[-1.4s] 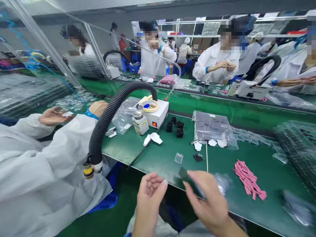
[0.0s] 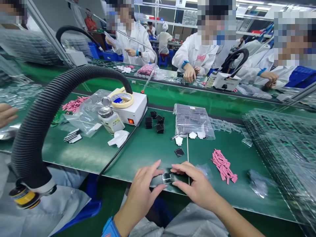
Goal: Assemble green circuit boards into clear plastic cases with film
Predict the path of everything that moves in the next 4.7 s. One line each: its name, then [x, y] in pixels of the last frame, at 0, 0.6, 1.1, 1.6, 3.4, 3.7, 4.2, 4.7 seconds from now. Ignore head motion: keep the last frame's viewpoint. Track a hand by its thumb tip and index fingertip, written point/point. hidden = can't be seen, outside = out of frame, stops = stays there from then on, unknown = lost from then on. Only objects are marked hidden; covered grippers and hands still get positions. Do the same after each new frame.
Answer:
clear plastic case: [167, 178] [167, 179] [166, 179] [165, 177] [148, 199] [154, 206] [151, 215] [152, 216]
dark square glass screen: [167, 178] [167, 178] [166, 179] [166, 177] [149, 197] [155, 203] [152, 211] [152, 212]
white film sheet: [179, 141] [179, 141] [179, 141] [179, 141] [178, 150] [166, 192] [165, 198] [167, 200]
left hand: [163, 185]/[160, 163] [162, 185]/[160, 164] [163, 185]/[161, 165] [163, 185]/[160, 166] [144, 189]/[157, 190] [150, 192]/[162, 194] [146, 198]/[160, 205] [148, 197]/[159, 207]
right hand: [176, 183]/[171, 167] [174, 183]/[168, 171] [174, 184]/[168, 171] [177, 183]/[174, 165] [178, 160]/[180, 158] [172, 207]/[171, 208] [166, 217]/[171, 216] [173, 213]/[168, 213]

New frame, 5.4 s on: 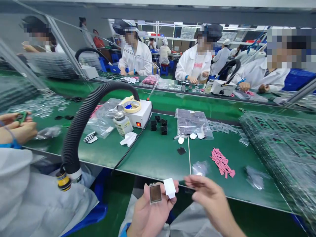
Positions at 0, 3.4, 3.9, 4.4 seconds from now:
clear plastic case: [156, 194] hidden [126, 227] [155, 190]
dark square glass screen: [156, 194] hidden [126, 227] [155, 190]
white film sheet: [170, 188] hidden [136, 213] [164, 182]
right hand: [192, 193]/[190, 178] [136, 209]/[135, 207] [71, 211]/[80, 211] unknown

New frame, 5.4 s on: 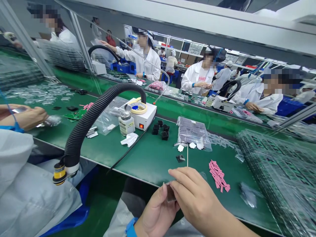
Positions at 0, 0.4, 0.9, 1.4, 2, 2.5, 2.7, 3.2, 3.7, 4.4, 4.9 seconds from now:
clear plastic case: [170, 193] [170, 192] [164, 189] [171, 197] [172, 198] [173, 197] [173, 198] [172, 200] [166, 193] [155, 200] [137, 215]
dark square glass screen: [170, 194] [170, 192] [164, 191] [170, 197] [172, 198] [172, 197] [173, 198] [172, 200] [166, 194] [155, 200] [136, 215]
white film sheet: [175, 183] [179, 182] [176, 183] hidden hidden hidden hidden hidden [178, 187] [189, 182] [66, 199]
pink rubber strip: hidden hidden [164, 183] [168, 188] [169, 187] [169, 187] [171, 188] [170, 190] [166, 185] [154, 190] [137, 204]
left hand: [166, 184]/[172, 188] [165, 181]/[177, 184] [159, 179]/[174, 185] [164, 184]/[174, 188] [166, 185]/[178, 187] [167, 186]/[179, 187] [167, 187]/[178, 188] [166, 188]/[178, 191] [161, 182]/[175, 188] [148, 189]/[163, 195] [128, 206]/[146, 207]
right hand: [177, 191]/[172, 190] [184, 194]/[173, 184] [192, 182]/[188, 169] [174, 190]/[169, 192] [173, 190]/[169, 193] [175, 187]/[171, 192] [178, 187]/[173, 192] [174, 187]/[174, 191] [193, 194]/[186, 172] [188, 192]/[185, 179] [68, 199]/[70, 194]

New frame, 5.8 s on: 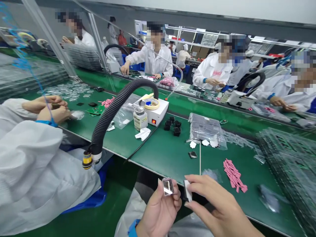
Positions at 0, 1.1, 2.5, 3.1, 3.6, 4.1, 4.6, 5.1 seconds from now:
clear plastic case: [168, 187] [170, 187] hidden hidden [189, 180] [184, 181] hidden hidden
white film sheet: [188, 190] [171, 187] hidden hidden [189, 181] [183, 181] hidden hidden
green circuit board: hidden hidden hidden [297, 160] [241, 181] [190, 186] stops
right hand: [192, 203]/[189, 191] [175, 199]/[170, 188] [260, 171]/[253, 169] [294, 156]/[305, 162] [249, 188]/[249, 184] [195, 192]/[197, 196] [194, 191]/[193, 194] [194, 191]/[195, 198]

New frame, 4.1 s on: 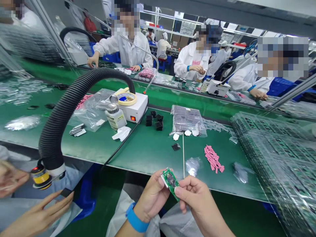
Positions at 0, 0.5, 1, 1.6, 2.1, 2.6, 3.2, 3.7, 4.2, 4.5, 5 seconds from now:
clear plastic case: [165, 179] hidden hidden hidden hidden [167, 180] [168, 185] [170, 186] stops
green circuit board: [171, 182] [170, 183] [170, 184] [166, 188] [166, 173] [167, 176] [165, 180] [167, 183] [168, 184] [163, 187] [164, 184]
left hand: [162, 180]/[171, 174] [162, 180]/[170, 172] [163, 183]/[171, 173] [161, 191]/[168, 180] [168, 177]/[168, 172] [166, 180]/[162, 165] [167, 194]/[166, 177] [168, 192]/[176, 185] [167, 193]/[171, 184] [175, 194]/[171, 182] [171, 192]/[170, 181]
right hand: [175, 189]/[179, 190] [174, 188]/[176, 190] [174, 188]/[177, 193] [171, 190]/[175, 194] [176, 188]/[169, 181] [176, 187]/[172, 181] [172, 191]/[171, 186] [173, 191]/[170, 184] [175, 187]/[171, 185] [175, 178]/[174, 180] [177, 185]/[175, 185]

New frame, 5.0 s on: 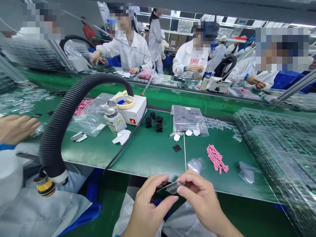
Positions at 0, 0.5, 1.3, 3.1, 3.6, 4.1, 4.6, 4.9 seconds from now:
clear plastic case: [173, 188] [177, 180] hidden hidden hidden hidden hidden hidden
green circuit board: [165, 188] [178, 177] [183, 187] [203, 97] [219, 102] stops
left hand: [172, 196]/[171, 184] [174, 181]/[173, 176] [174, 183]/[172, 178] unknown
right hand: [178, 188]/[177, 188] [185, 189]/[179, 183] [185, 196]/[180, 185] [202, 103]/[204, 103] [227, 106]/[231, 107] [228, 133]/[234, 134] [224, 135]/[230, 137] [223, 131]/[226, 131]

